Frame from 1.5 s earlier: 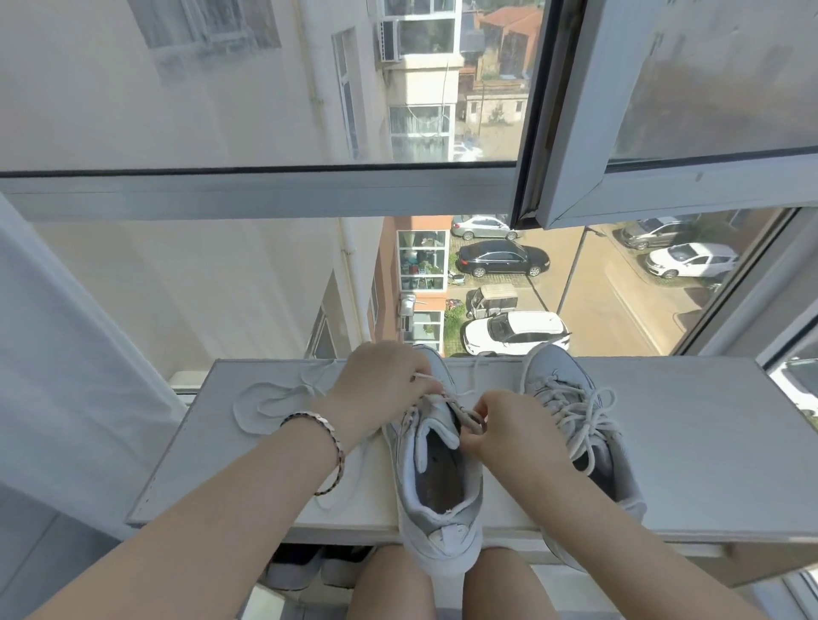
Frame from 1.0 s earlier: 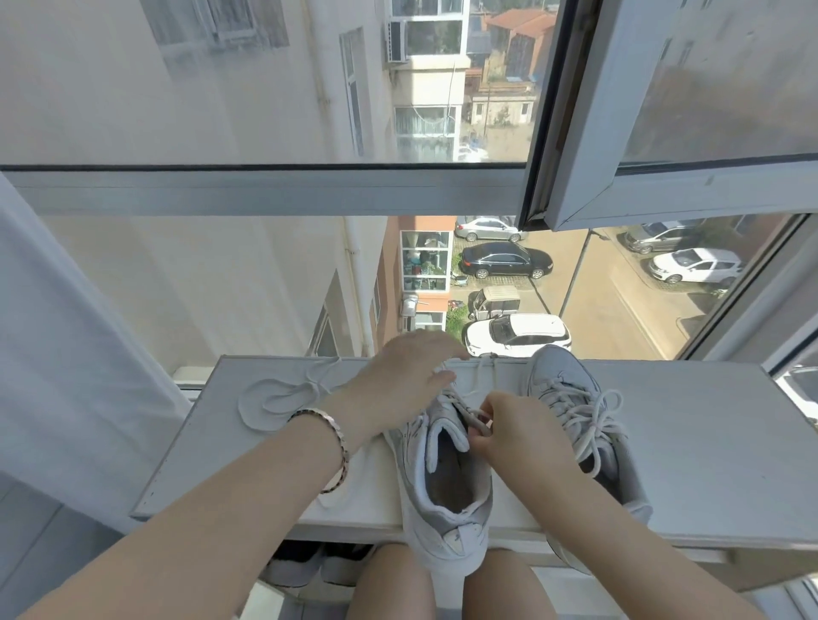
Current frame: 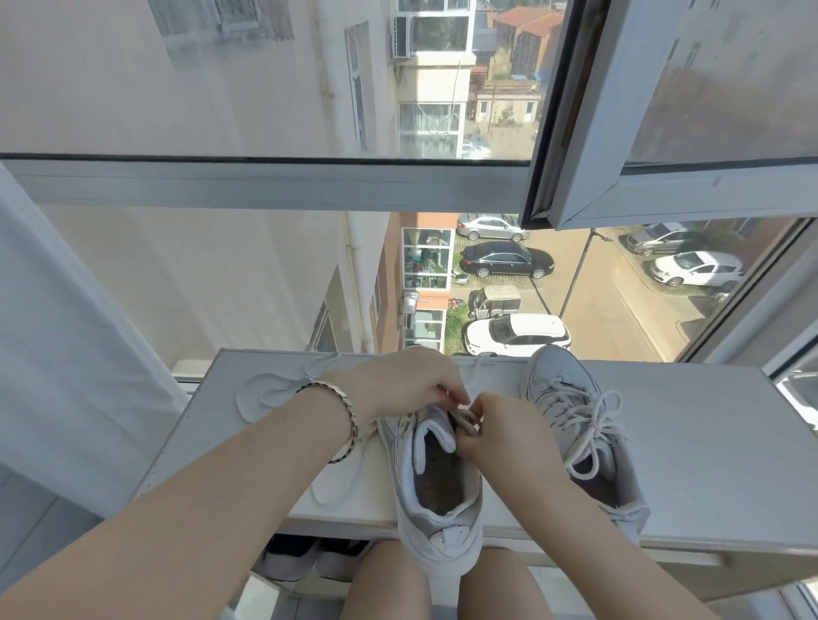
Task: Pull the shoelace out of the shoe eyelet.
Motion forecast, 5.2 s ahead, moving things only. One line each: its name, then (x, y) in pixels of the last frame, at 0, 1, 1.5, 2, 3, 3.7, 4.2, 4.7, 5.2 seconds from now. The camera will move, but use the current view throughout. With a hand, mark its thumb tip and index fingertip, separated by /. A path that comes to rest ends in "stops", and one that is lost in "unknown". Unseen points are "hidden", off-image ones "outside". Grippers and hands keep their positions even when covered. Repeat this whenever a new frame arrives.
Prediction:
white shoelace: (460, 407) (453, 408) (438, 385) (438, 393) (412, 398) (435, 398) (427, 397) (433, 403) (435, 395)
left hand: (454, 395)/(465, 404) (450, 394)/(460, 401) (428, 355)/(449, 352) (411, 361)/(429, 373) (457, 445)/(438, 395) (433, 412)/(436, 400) (423, 402)/(427, 392) (423, 414)/(410, 411) (446, 380)/(421, 372)
right hand: (457, 414)/(469, 413) (459, 415)/(469, 413) (464, 418)/(472, 419) (464, 419)/(475, 421) (416, 405)/(434, 406) (431, 404)/(437, 401) (449, 417)/(461, 418) (446, 428)/(459, 430) (457, 422)/(463, 424)

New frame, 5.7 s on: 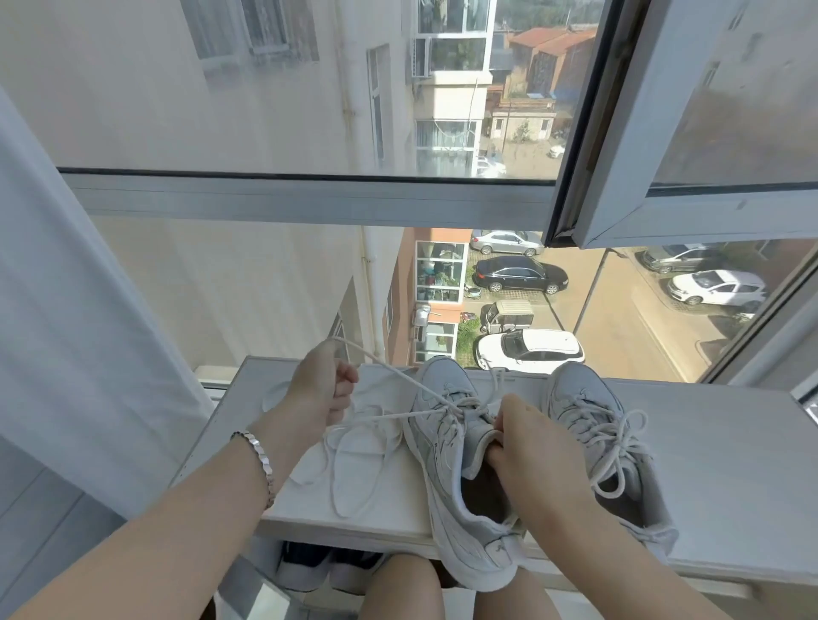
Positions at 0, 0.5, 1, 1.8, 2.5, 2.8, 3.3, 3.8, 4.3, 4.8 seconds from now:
white shoelace: (406, 390) (463, 407) (426, 417) (400, 417) (402, 419) (430, 407) (445, 400) (433, 408) (451, 407) (441, 408)
left hand: (345, 344)/(354, 374) (467, 413)/(458, 412) (423, 365)/(429, 382) (459, 454)/(446, 391) (444, 431)/(443, 389) (442, 431)/(440, 386) (443, 432)/(441, 389) (459, 433)/(448, 390) (469, 440)/(453, 396) (441, 421)/(441, 397)
right hand: (503, 427)/(506, 425) (484, 430)/(494, 426) (488, 430)/(496, 427) (463, 397)/(461, 403) (455, 415)/(456, 421) (480, 374)/(488, 404) (547, 351)/(598, 369) (456, 408)/(464, 411) (569, 362)/(567, 352) (466, 409)/(463, 405)

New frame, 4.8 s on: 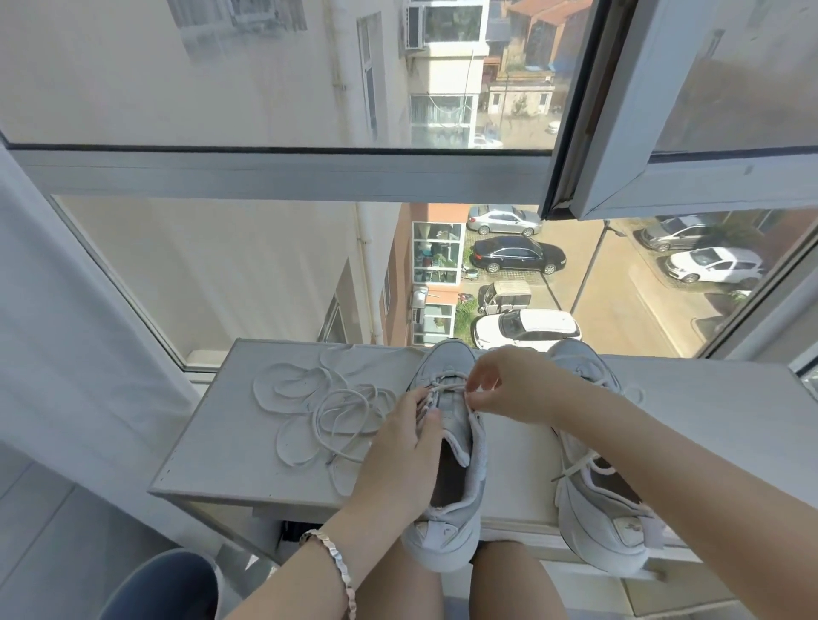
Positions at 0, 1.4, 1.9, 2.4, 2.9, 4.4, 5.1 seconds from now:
white shoelace: (435, 387) (429, 371) (448, 377) (434, 389) (464, 376) (449, 379) (466, 385)
right hand: (459, 387)/(457, 383) (453, 357)/(431, 342) (486, 335)/(475, 344) (439, 368)/(432, 371) (513, 334)/(495, 319) (459, 355)/(452, 346) (488, 313)/(489, 320)

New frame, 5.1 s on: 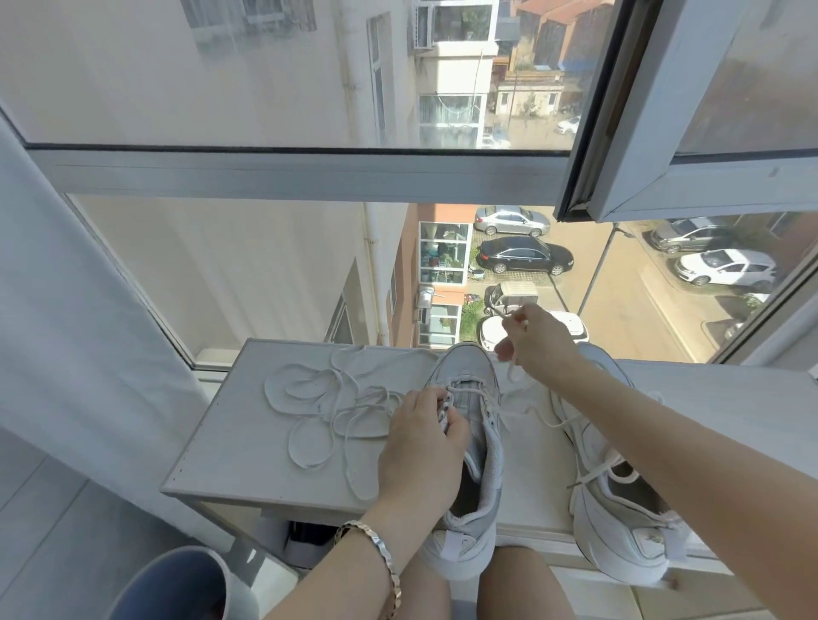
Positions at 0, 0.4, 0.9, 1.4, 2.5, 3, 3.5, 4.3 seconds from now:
white shoelace: (478, 389) (480, 395) (456, 380) (484, 391) (479, 399) (479, 394) (423, 391) (421, 375)
left hand: (449, 399)/(451, 380) (467, 384)/(477, 383) (452, 355)/(449, 369) (475, 381)/(484, 375) (456, 385)/(468, 389) (453, 382)/(466, 388) (400, 348)/(411, 346) (397, 352)/(396, 364)
right hand: (501, 316)/(502, 323) (459, 426)/(508, 439) (487, 404)/(502, 425) (484, 405)/(500, 418) (481, 413)/(504, 432) (478, 405)/(500, 430) (489, 418)/(498, 422) (493, 422)/(500, 427)

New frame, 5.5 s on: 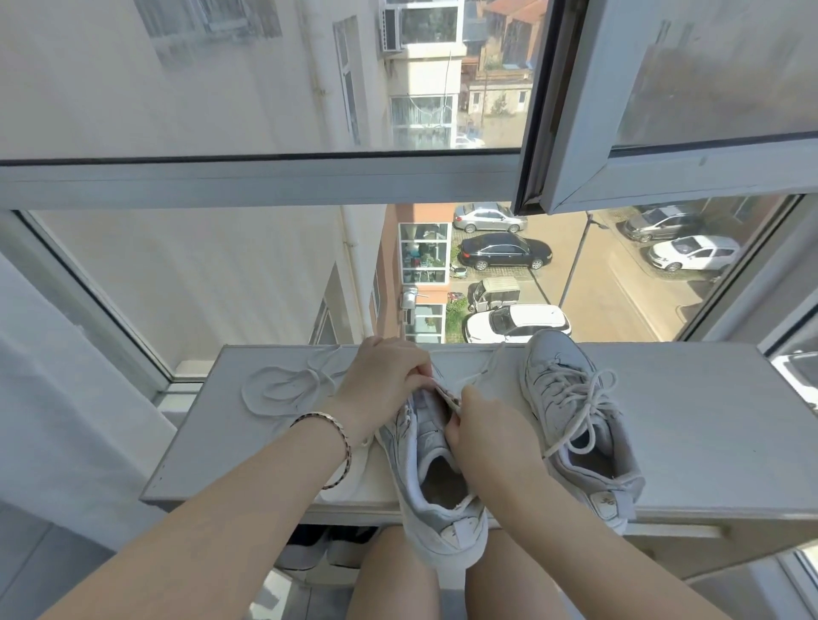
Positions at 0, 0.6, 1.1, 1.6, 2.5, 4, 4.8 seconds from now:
white shoelace: (432, 384) (443, 392) (434, 388) (442, 384) (446, 389) (449, 394) (367, 412)
left hand: (435, 375)/(427, 377) (437, 386)/(441, 382) (422, 377)/(410, 389) (428, 370)/(411, 382) (429, 363)/(432, 383) (437, 372)/(442, 382) (365, 336)/(375, 340)
right hand: (457, 403)/(467, 408) (456, 409)/(467, 411) (453, 409)/(463, 418) (455, 400)/(464, 406) (461, 382)/(456, 403) (462, 387)/(463, 406) (443, 411)/(449, 431)

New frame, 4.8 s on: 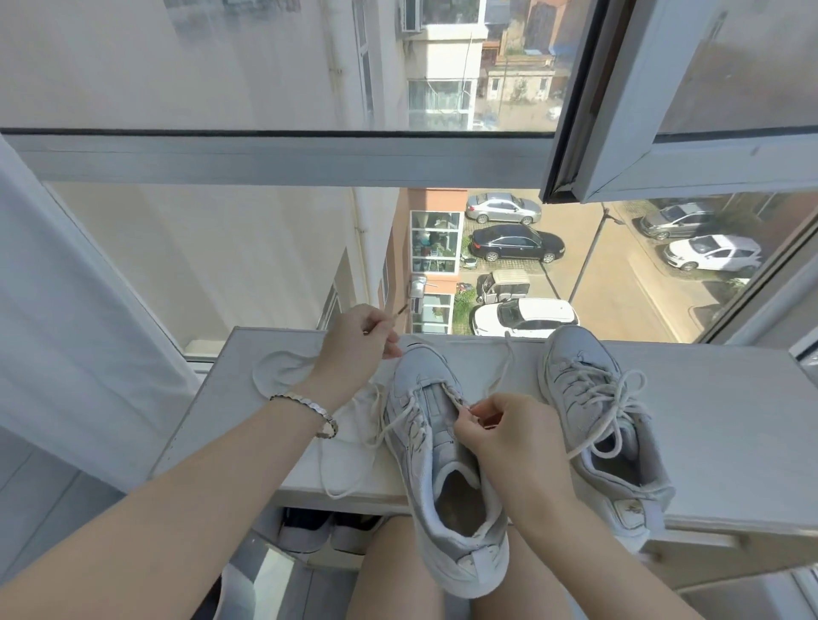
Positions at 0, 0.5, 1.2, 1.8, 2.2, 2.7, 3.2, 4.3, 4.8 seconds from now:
white sneaker: (444, 469) (463, 457) (440, 476) (444, 478) (446, 477) (451, 476) (455, 477) (465, 474) (467, 473)
white shoelace: (381, 403) (335, 395) (376, 389) (379, 387) (378, 386) (398, 378) (440, 365) (442, 377) (507, 361)
left hand: (381, 324)/(391, 329) (454, 388)/(440, 379) (450, 405)/(439, 369) (450, 405)/(453, 382) (450, 401)/(448, 375) (453, 405)/(441, 371) (462, 402)/(449, 367) (472, 404)/(463, 371) (470, 403)/(454, 365)
right hand: (461, 406)/(466, 427) (444, 357)/(428, 343) (449, 364)/(460, 369) (427, 378)/(444, 377) (419, 370)/(440, 385) (435, 330)/(446, 354) (459, 314)/(479, 336) (443, 380)/(447, 377) (543, 313)/(546, 323)

